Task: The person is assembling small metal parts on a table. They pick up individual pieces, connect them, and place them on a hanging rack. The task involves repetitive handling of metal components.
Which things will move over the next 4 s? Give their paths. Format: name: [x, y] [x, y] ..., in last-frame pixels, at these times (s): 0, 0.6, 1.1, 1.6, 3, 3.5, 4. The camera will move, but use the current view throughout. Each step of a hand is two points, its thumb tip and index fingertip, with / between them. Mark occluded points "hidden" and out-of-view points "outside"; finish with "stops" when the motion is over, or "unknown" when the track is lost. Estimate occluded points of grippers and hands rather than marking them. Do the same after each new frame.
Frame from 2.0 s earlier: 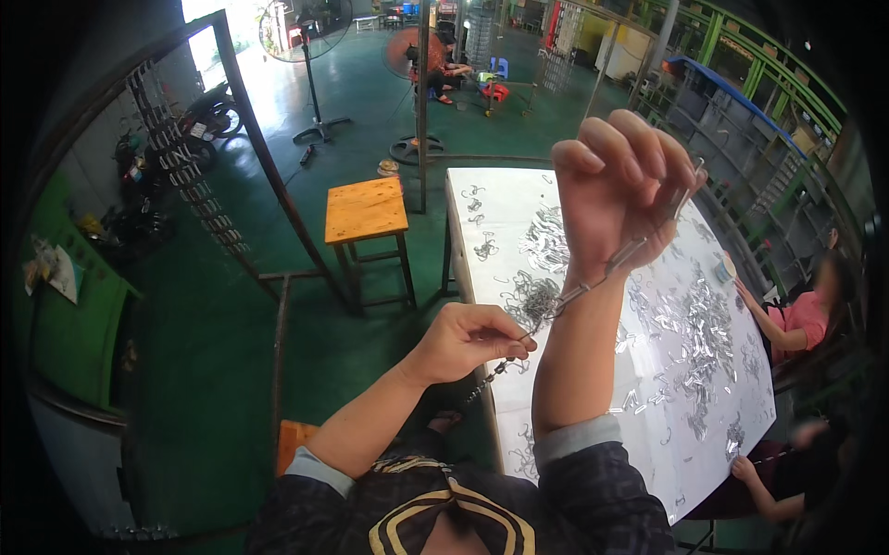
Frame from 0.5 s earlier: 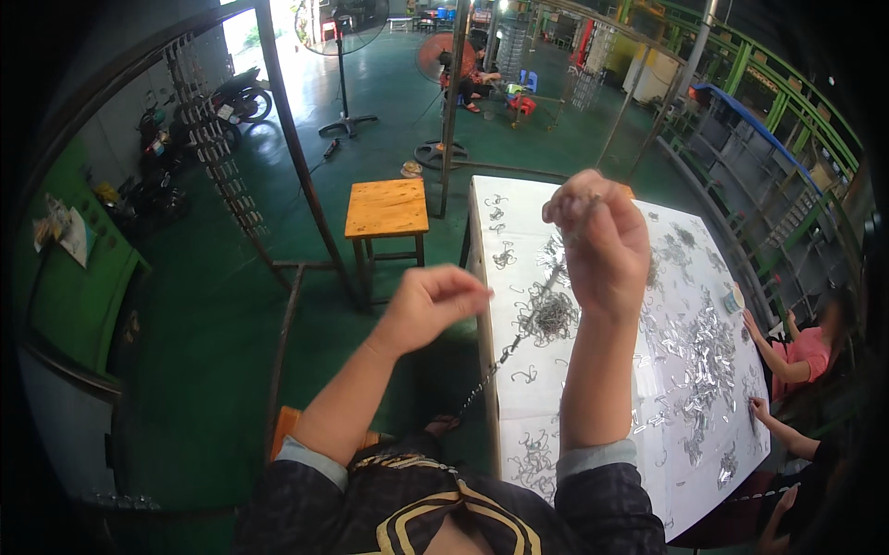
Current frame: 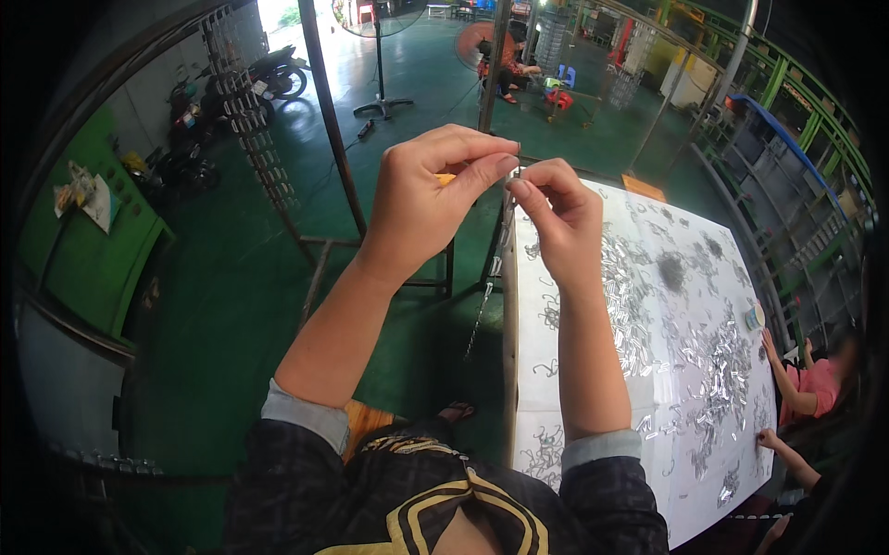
chain of metal clips and hooks: [493, 266] [464, 253] [477, 252] [468, 238] [260, 187] [190, 226] [180, 190]
left hand: [501, 162]/[508, 146] [433, 228]/[426, 229] [440, 157]/[444, 139] [468, 146]/[467, 143] [194, 81]/[192, 84] [124, 96]/[119, 101] [112, 76]/[112, 77]
right hand: [511, 185]/[514, 185] [480, 155]/[489, 160] [486, 150]/[495, 158] [470, 165]/[480, 161] [503, 362]/[504, 357] [497, 356]/[501, 349] [427, 263]/[429, 251]

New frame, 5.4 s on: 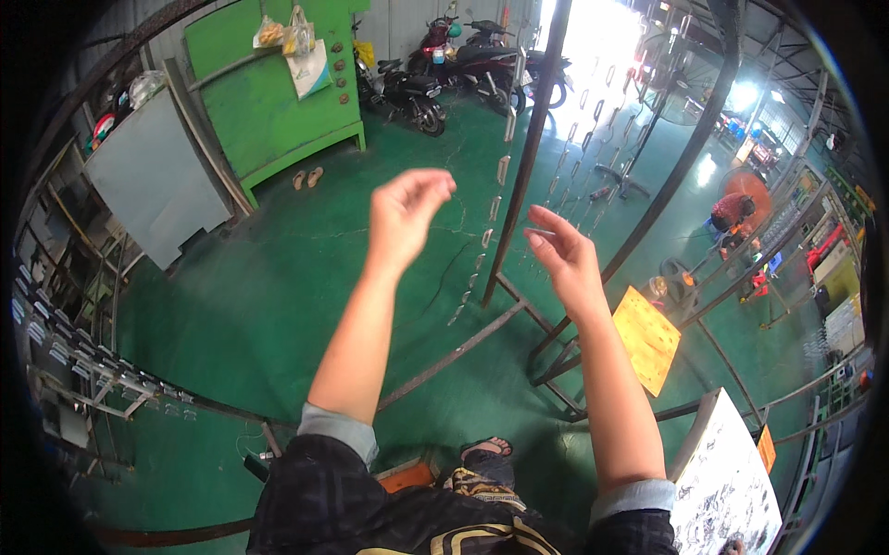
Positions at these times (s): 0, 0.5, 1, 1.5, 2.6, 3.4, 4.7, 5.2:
chain of metal clips and hooks: [496, 205] [512, 178] [521, 205] [509, 200] [493, 182] [500, 181] [470, 200] [461, 189]
left hand: [445, 186]/[445, 175] [520, 209]/[508, 187] [518, 253]/[528, 229] [510, 270]/[518, 239] [507, 251]/[501, 203] [484, 242]/[478, 193] [470, 333]/[469, 329] [468, 336]/[458, 317]
right hand: [529, 238]/[532, 210] [550, 217]/[555, 192] [525, 222]/[520, 213] [518, 217]/[513, 210] [527, 205]/[527, 175] [527, 209]/[526, 178] [674, 463]/[680, 447] [667, 511]/[676, 496]

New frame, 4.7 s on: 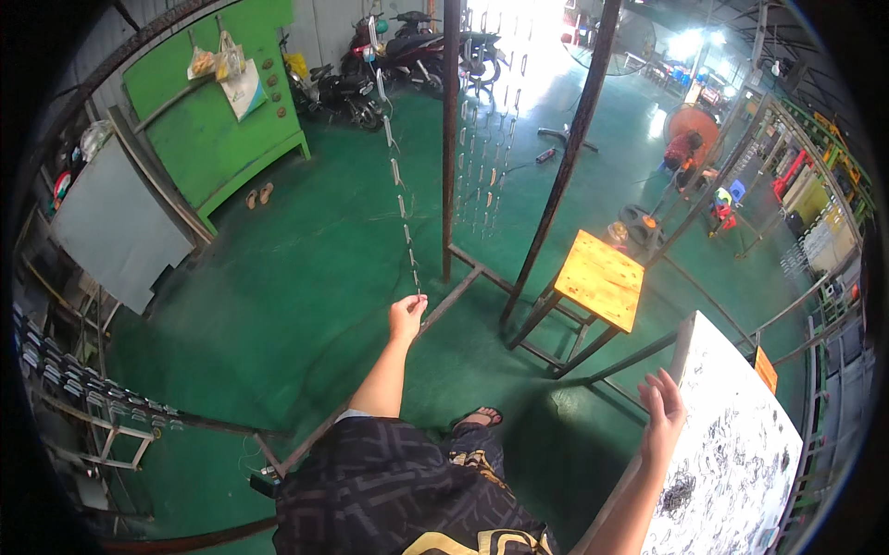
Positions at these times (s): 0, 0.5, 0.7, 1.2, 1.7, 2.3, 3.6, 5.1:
chain of metal clips and hooks: [396, 172] [386, 164] [381, 163] [381, 163] [385, 166] [370, 159] [382, 154] [401, 160]
left hand: [425, 301]/[424, 298] [424, 305]/[412, 289] [387, 273]/[367, 249] [374, 269]/[367, 260] [428, 286]/[412, 274] [410, 282]/[401, 276] [421, 284]/[413, 282] [421, 296]/[422, 296]
right hand: [653, 388]/[658, 371] [661, 443]/[669, 425] [655, 459]/[663, 444] [628, 493]/[632, 484] [632, 508]/[636, 499] [634, 506]/[637, 498] [635, 511]/[637, 503] [645, 506]/[647, 498]

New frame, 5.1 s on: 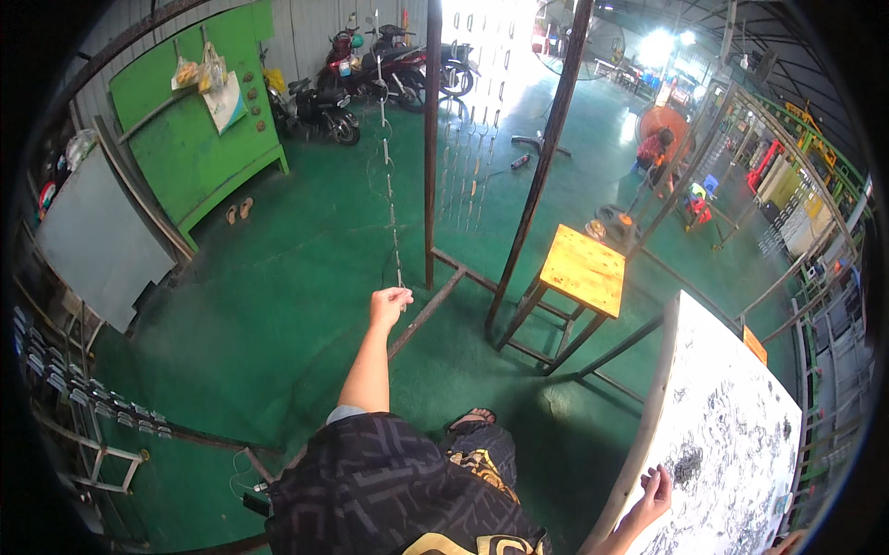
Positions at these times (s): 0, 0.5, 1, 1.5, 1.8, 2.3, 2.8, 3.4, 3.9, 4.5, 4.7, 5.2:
chain of metal clips and hooks: [386, 155] [380, 160] [382, 154] [382, 154] [382, 154] [382, 154] [382, 154] [382, 154] [382, 154] [382, 154] [382, 154] [337, 122]
small wire hook: hidden [401, 284] [436, 301] [560, 421] [642, 495] [636, 501] [626, 515] [625, 532] hidden hidden hidden hidden
small wire hook: hidden hidden hidden hidden hidden hidden hidden [601, 540] [619, 478] [634, 367] [571, 269] [487, 179]
left hand: [408, 292]/[409, 293] [401, 287]/[406, 290] [431, 300]/[436, 300] [623, 466]/[627, 467] [632, 503]/[636, 500] [633, 507]/[635, 506] [622, 518]/[624, 516] [617, 536]/[617, 531] [641, 525]/[651, 519] [352, 172]/[337, 172] [345, 142]/[317, 138] [345, 108]/[316, 101]
right hand: [659, 474]/[658, 467] [657, 482]/[657, 474] [651, 469]/[651, 462] [606, 470]/[614, 456] [626, 497]/[626, 485] [625, 509]/[615, 511] [615, 518]/[607, 517] [597, 547]/[595, 546] [637, 542]/[632, 542] [646, 352]/[641, 355] [576, 253]/[577, 254] [488, 183]/[494, 184]

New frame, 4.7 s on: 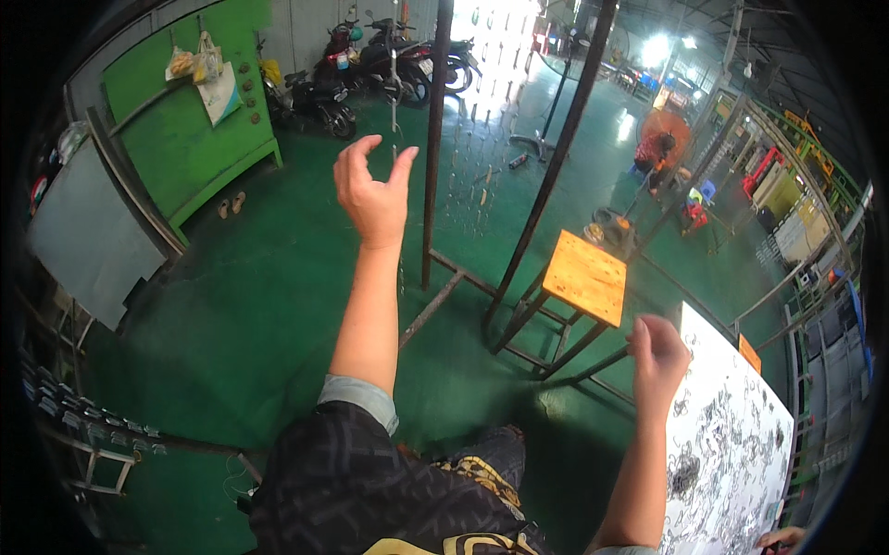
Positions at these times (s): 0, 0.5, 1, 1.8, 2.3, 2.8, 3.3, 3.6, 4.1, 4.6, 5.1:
chain of metal clips and hooks: [394, 153] [397, 120] [404, 104] [424, 97] [426, 136] [431, 144] [382, 168] [361, 176] [361, 176] [361, 176] hidden
small wire hook: [628, 339] [569, 232] [537, 184] [408, 70] [419, 70] [425, 72] hidden hidden hidden hidden hidden
left hand: [410, 151]/[378, 140] [416, 111]/[383, 97] [400, 100]/[390, 99] [414, 104]/[412, 97] [404, 94]/[405, 92] [415, 104]/[414, 103] [386, 110]/[382, 94] [344, 111]/[310, 95] [662, 416]/[665, 412] [623, 540]/[628, 533] [625, 536]/[626, 533]
right hand: [638, 324]/[637, 324] [570, 237]/[574, 238] [540, 187]/[548, 188] [420, 73]/[425, 73] [424, 77]/[430, 77] [427, 81]/[437, 80] [545, 186]/[550, 187] [622, 349]/[624, 341] outside [606, 554]/outside [616, 541]/[615, 545]

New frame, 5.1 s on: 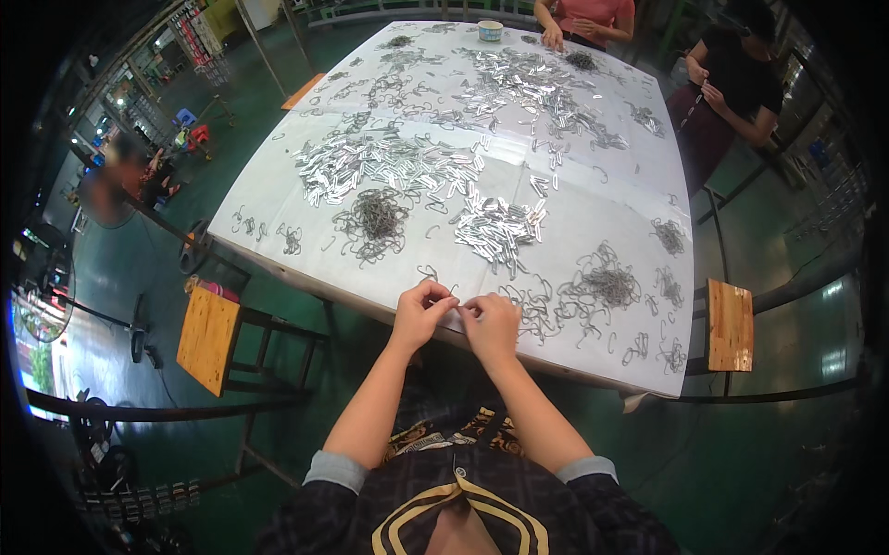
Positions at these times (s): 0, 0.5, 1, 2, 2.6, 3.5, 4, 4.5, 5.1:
small wire hook: [453, 290] [440, 289] [498, 331] hidden hidden hidden hidden hidden hidden
flat silver metal clip: [460, 308] [449, 306] [500, 326] [538, 312] [550, 309] [471, 332] [453, 345] [434, 346] [459, 348]
flat silver metal clip: hidden [519, 266] [506, 311] hidden hidden hidden hidden hidden hidden
small wire hook: hidden hidden hidden [430, 275] [434, 262] [469, 319] [454, 337] [437, 342] [457, 340]
flat silver metal clip: hidden hidden hidden hidden hidden hidden hidden [535, 250] [460, 330]
left hand: [453, 302]/[450, 299] [444, 302]/[441, 299] [494, 339]/[491, 334] [430, 284]/[425, 279] [426, 273]/[428, 271] [459, 334]/[456, 332] [448, 346]/[447, 343] [429, 353]/[428, 350] [451, 357]/[451, 350]
right hand: [463, 309]/[469, 307] [518, 270]/[526, 269] [507, 313]/[507, 310] [536, 315]/[541, 312] [555, 309]/[560, 306] [476, 338]/[480, 332] [506, 314]/[509, 310] [530, 261]/[535, 262] [464, 336]/[463, 334]

